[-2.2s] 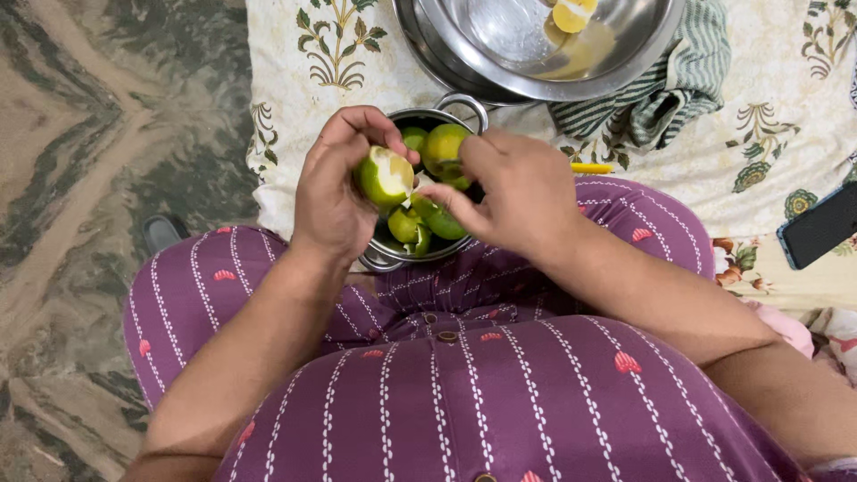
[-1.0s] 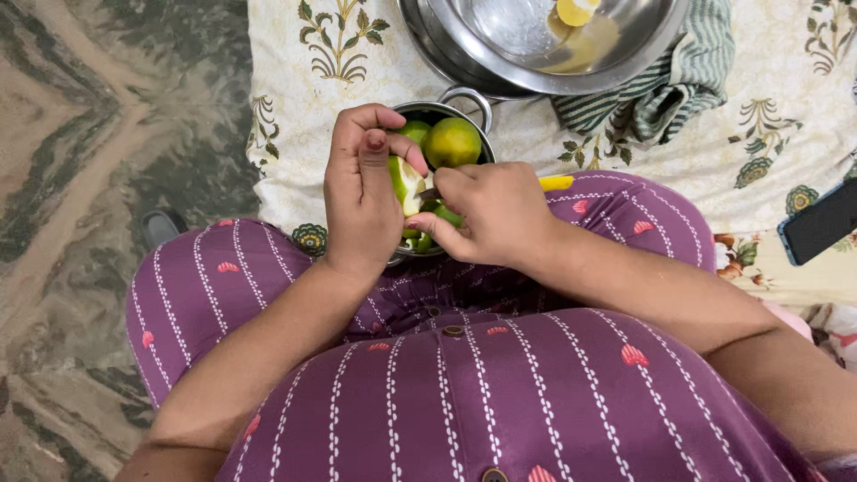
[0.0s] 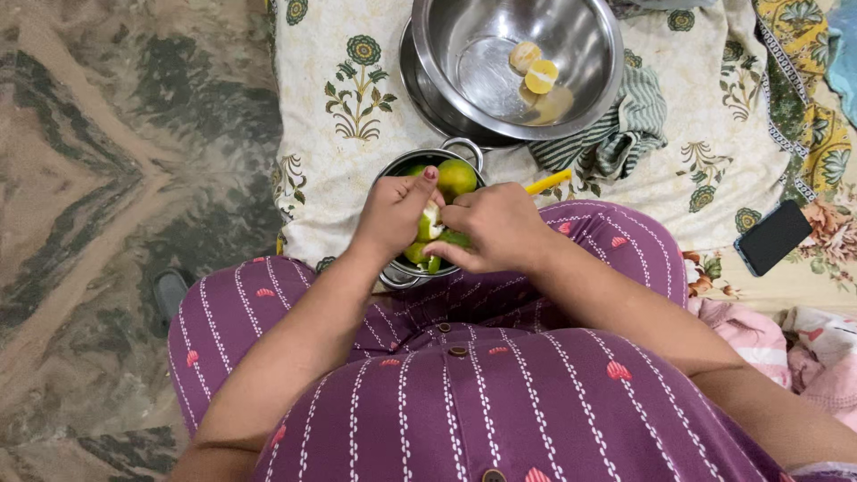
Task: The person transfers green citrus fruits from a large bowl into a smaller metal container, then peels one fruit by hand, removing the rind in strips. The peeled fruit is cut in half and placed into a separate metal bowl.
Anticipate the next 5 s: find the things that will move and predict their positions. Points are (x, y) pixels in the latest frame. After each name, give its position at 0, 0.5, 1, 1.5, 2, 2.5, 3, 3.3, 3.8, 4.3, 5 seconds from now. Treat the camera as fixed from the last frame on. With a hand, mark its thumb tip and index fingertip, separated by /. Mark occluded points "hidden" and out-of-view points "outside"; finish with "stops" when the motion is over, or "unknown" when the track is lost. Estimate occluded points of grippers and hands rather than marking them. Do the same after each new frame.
partly peeled green citrus fruit: (428, 222) (415, 215) (386, 188) (411, 194) (425, 209) (424, 215) (377, 175) (396, 178) (429, 197) (435, 209) (385, 177)
yellow-handled knife: (538, 186) (533, 176) (539, 184) (547, 193) (527, 204) (528, 175) (534, 196) (545, 197) (545, 195) (542, 181) (539, 185)
left hand: (435, 174)/(440, 209) (389, 164)/(421, 199) (338, 129)/(398, 167) (407, 169)/(421, 176) (416, 174)/(425, 194) (417, 179)/(428, 199) (343, 127)/(387, 146) (384, 143)/(393, 159) (419, 175)/(440, 182) (433, 178)/(441, 197) (339, 130)/(396, 150)
right hand: (432, 252)/(456, 231) (421, 238)/(452, 225) (431, 233)/(468, 221) (439, 219)/(465, 198) (422, 236)/(450, 216) (436, 247)/(457, 235) (447, 225)/(441, 195) (454, 206)/(452, 194) (433, 224)/(462, 202) (434, 239)/(467, 223) (428, 226)/(456, 212)

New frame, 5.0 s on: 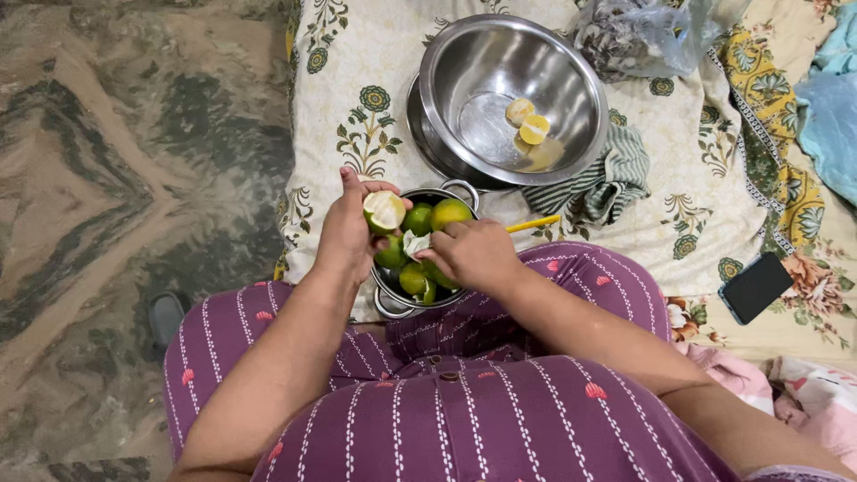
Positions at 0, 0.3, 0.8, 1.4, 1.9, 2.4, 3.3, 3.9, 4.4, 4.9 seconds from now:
partly peeled green citrus fruit: (383, 212) (403, 223) (412, 235) (417, 250) (416, 256) (407, 261) (414, 254) (361, 194) (398, 229) (413, 252)
yellow-handled knife: (521, 226) (522, 231) (515, 237) (513, 219) (514, 213) (527, 223) (508, 250) (527, 250) (524, 237) (511, 242)
left hand: (344, 168)/(394, 188) (396, 186)/(414, 207) (426, 215)/(428, 225) (421, 214)/(427, 237) (425, 222)/(429, 241) (417, 224)/(442, 234) (405, 217)/(415, 234) (334, 170)/(362, 163) (393, 205)/(409, 217) (416, 225)/(425, 242)
right hand: (419, 259)/(446, 248) (422, 253)/(451, 236) (415, 262)/(439, 239) (416, 269)/(445, 261) (425, 277)/(450, 268) (436, 265)/(450, 250) (414, 279)/(439, 273) (421, 261)/(446, 254) (422, 251)/(447, 233) (413, 277)/(440, 254)

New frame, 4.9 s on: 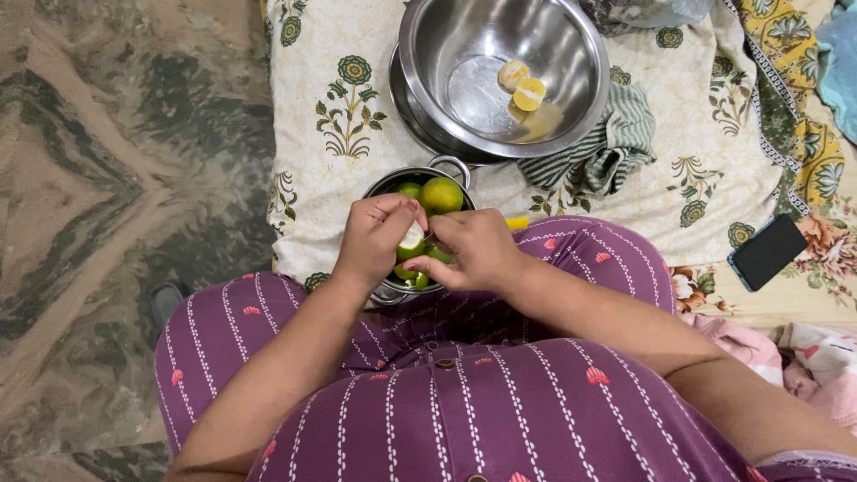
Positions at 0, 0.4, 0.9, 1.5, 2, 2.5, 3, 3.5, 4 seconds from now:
partly peeled green citrus fruit: (410, 240) (418, 245) (357, 186) (392, 205) (406, 228) (409, 234) (414, 229) (417, 231) (405, 218)
yellow-handled knife: (514, 224) (519, 215) (532, 231) (555, 210) (523, 231) (523, 241) (526, 237) (527, 234) (538, 226)
left hand: (411, 210)/(421, 228) (415, 217)/(421, 227) (333, 155)/(355, 158) (384, 176)/(403, 187) (384, 187)/(420, 217) (388, 199)/(424, 222) (401, 193)/(423, 221) (400, 195)/(426, 224) (388, 175)/(417, 203)
right hand: (411, 267)/(438, 241) (417, 270)/(445, 257) (410, 278)/(437, 265) (438, 222)/(466, 212) (416, 256)/(443, 234) (414, 261)/(445, 242) (412, 260)/(440, 235) (417, 261)/(449, 247) (443, 227)/(450, 206)

